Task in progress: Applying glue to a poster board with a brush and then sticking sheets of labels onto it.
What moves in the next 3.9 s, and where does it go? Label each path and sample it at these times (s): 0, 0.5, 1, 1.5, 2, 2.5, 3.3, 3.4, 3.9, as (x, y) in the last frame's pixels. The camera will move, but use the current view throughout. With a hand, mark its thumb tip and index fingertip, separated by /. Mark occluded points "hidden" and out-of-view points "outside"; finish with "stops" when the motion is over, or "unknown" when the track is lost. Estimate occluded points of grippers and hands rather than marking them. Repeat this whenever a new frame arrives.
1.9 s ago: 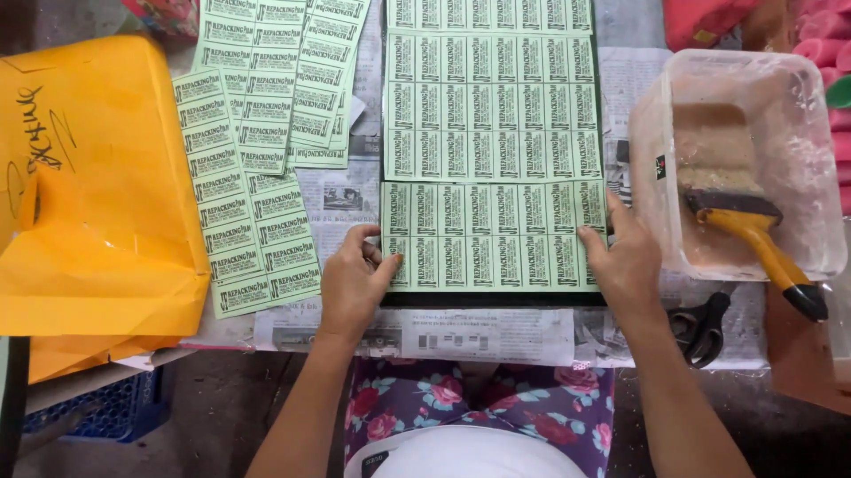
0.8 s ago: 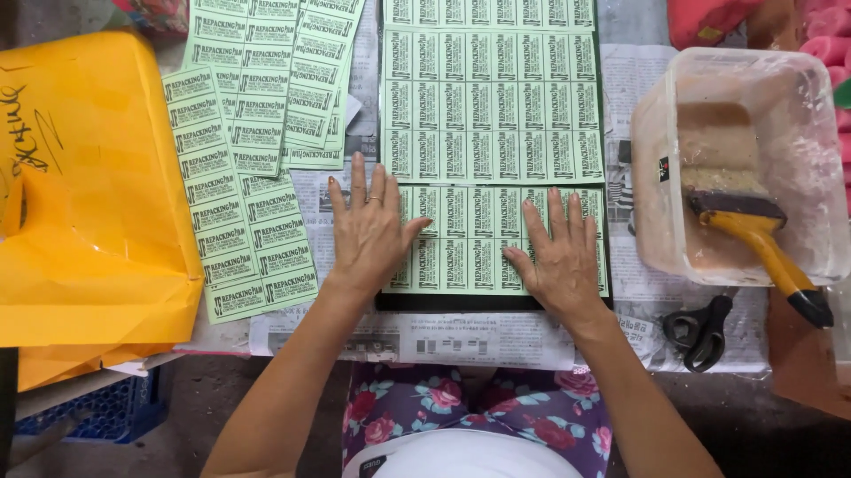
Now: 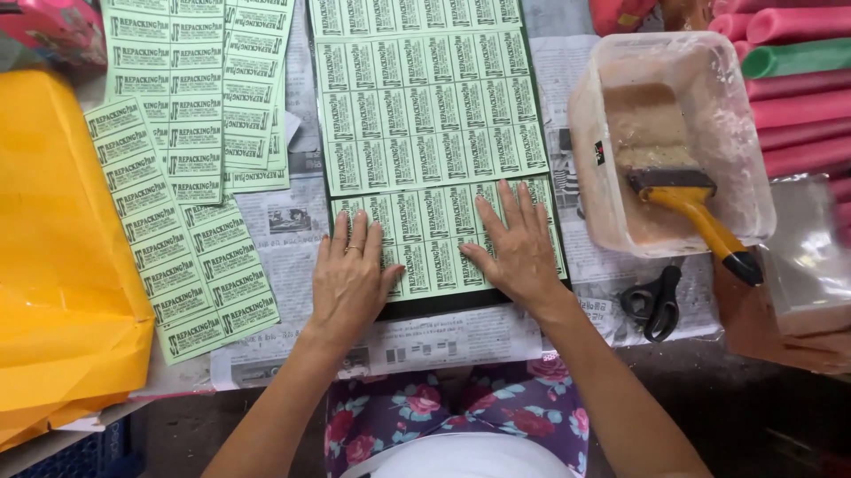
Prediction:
poster board covered with green labels: (433, 126) (433, 126) (433, 126) (433, 126) (433, 126) (433, 126) (426, 145) (428, 144) (435, 123)
left hand: (404, 266)/(376, 228) (405, 268)/(376, 227) (407, 270)/(378, 228) (345, 295)/(339, 237) (302, 308)/(290, 275) (313, 313)/(325, 298) (323, 284)/(337, 264) (322, 277)/(328, 252) (339, 126)/(344, 116)
right hand: (459, 247)/(480, 200) (494, 189)/(522, 156) (459, 256)/(475, 212) (453, 300)/(452, 256) (416, 319)/(404, 287) (419, 290)/(412, 261) (392, 283)/(381, 262) (387, 306)/(388, 267) (483, 389)/(470, 350)

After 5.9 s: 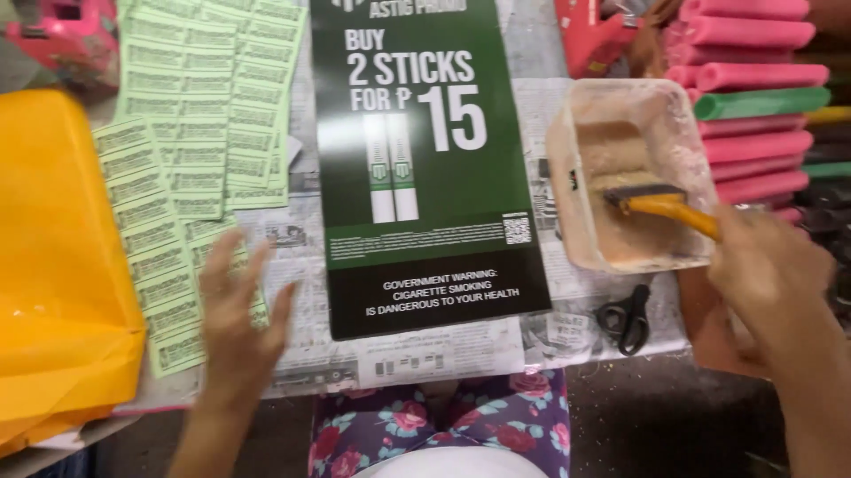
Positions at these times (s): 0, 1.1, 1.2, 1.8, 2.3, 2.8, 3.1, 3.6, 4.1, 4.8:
paste brush with yellow handle: (654, 203) (746, 159) (747, 161) (771, 153) (478, 26) (443, 117) (437, 11) (382, 19) outside (376, 70)
left hand: (278, 284)/(253, 243) (351, 237)/(342, 205) (352, 236)/(342, 205) (351, 235)/(342, 203) (350, 235)/(339, 199) (350, 238)/(341, 201) (348, 238)/(339, 199) stops
right hand: (716, 245)/(715, 220) (784, 209)/(782, 173) (784, 214)/(785, 176) (813, 211)/(812, 175) (535, 42)/(525, 27) (497, 119)/(487, 122) (466, 49)/(462, 23) (416, 62)/(406, 47) (406, 2)/outside (422, 77)/(415, 85)

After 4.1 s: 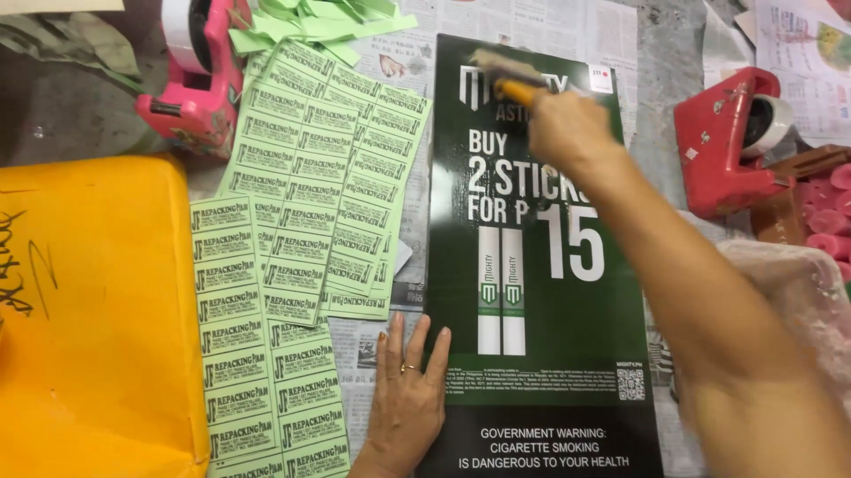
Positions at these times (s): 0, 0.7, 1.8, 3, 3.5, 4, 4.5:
paste brush with yellow handle: (516, 86) (518, 202) (621, 249) (586, 153) (532, 396) (487, 246) (611, 414)
left hand: (438, 373)/(447, 329) (436, 371)/(446, 330) (437, 369)/(444, 327) (451, 392)/(445, 346) (443, 472)/(431, 412) (445, 474)/(430, 413) outside/(433, 471)
right hand: (553, 131)/(511, 102) (567, 220)/(549, 218) (695, 284)/(659, 267) (623, 207)/(603, 184) (615, 436)/(564, 391) (521, 292)/(512, 262) outside/(635, 437)

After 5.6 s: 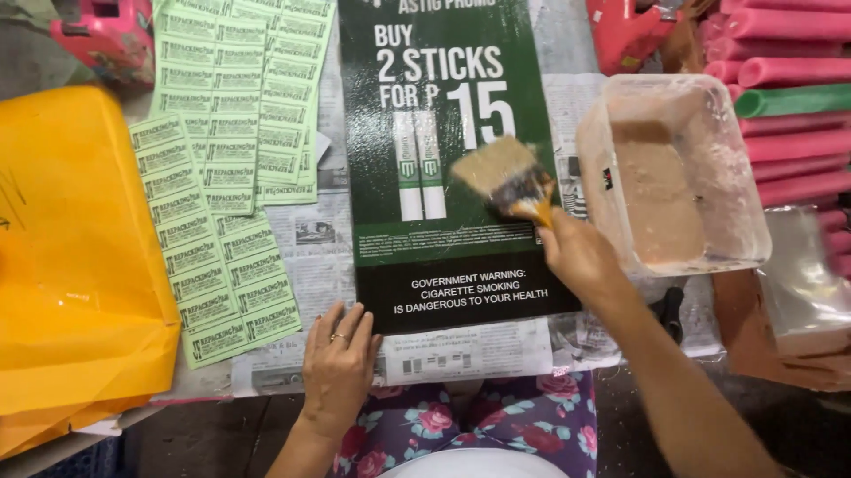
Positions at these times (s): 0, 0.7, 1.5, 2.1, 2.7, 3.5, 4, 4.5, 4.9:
paste brush with yellow handle: (525, 197) (548, 245) (435, 289) (586, 270) (644, 301) (681, 203) stops
wide green label sheet: (282, 90) (282, 90) (282, 90) (282, 90) (282, 90) (282, 90) (282, 90) (257, 60) (261, 66)
left hand: (382, 334)/(370, 315) (379, 335)/(369, 317) (372, 335)/(355, 335) (369, 339)/(368, 334) (371, 344)/(369, 335) (235, 211)/(235, 213) (305, 165)/(287, 159) (264, 144)/(264, 156) (269, 148)/(273, 167)
right hand: (540, 232)/(544, 226) (561, 289)/(563, 278) (477, 316)/(471, 295) (655, 273)/(628, 264) (709, 320)/(728, 333) unknown

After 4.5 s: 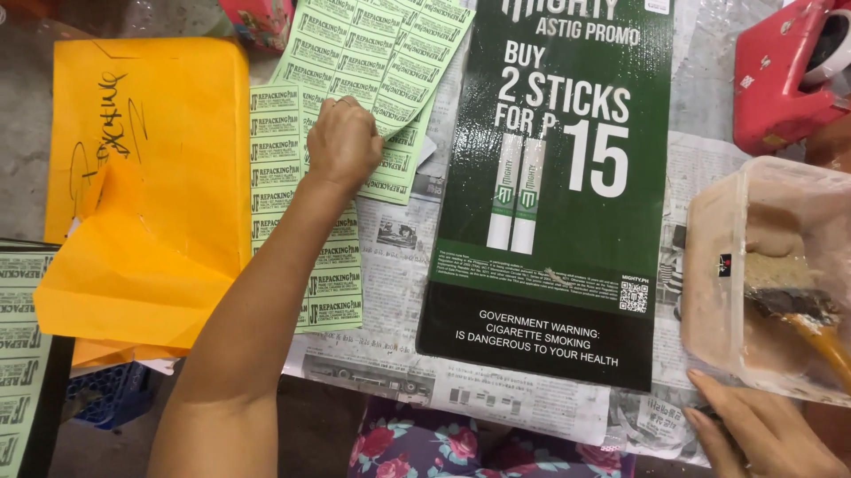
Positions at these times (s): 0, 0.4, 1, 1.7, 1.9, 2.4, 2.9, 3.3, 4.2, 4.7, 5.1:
wide green label sheet: (388, 56) (389, 62) (414, 71) (371, 46) (345, 16) (295, 240) (366, 148) (583, 7) (587, 16) (578, 20) (577, 26)
left hand: (374, 139)/(372, 152) (377, 145)/(376, 163) (380, 134)/(372, 158) (340, 90)/(333, 91) (324, 60)/(332, 55) (377, 398)/(377, 365) (312, 278)/(333, 253) (483, 35)/(486, 45) (496, 54)/(505, 53) (539, 41)/(531, 7) (538, 54)/(522, 3)
right hand: (693, 409)/(695, 372) (672, 413)/(675, 377) (644, 428)/(642, 387) (465, 270)/(459, 243) (433, 220)/(423, 188) (500, 121)/(422, 167) (491, 159)/(484, 145) (658, 47)/(666, 42) (662, 44)/(674, 27) (606, 25)/outside (588, 28)/outside

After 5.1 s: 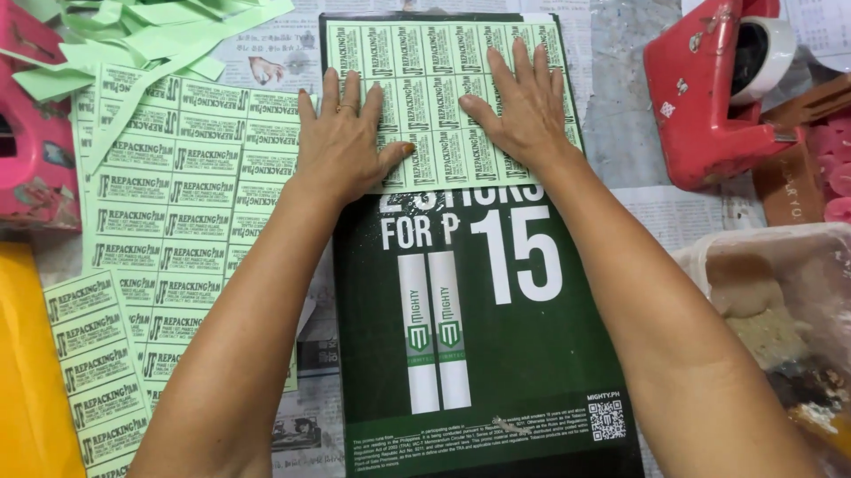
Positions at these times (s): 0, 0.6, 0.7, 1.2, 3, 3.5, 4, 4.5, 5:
left hand: (414, 143)/(379, 82) (367, 180)/(357, 88) (361, 184)/(355, 91) (347, 202)/(348, 154) unknown
right hand: (465, 98)/(492, 48) (466, 100)/(492, 50) (466, 100)/(492, 51) (514, 178)/(525, 99) (485, 87)/(510, 98) (413, 62)/(438, 45) (320, 102)/(315, 60) outside outside

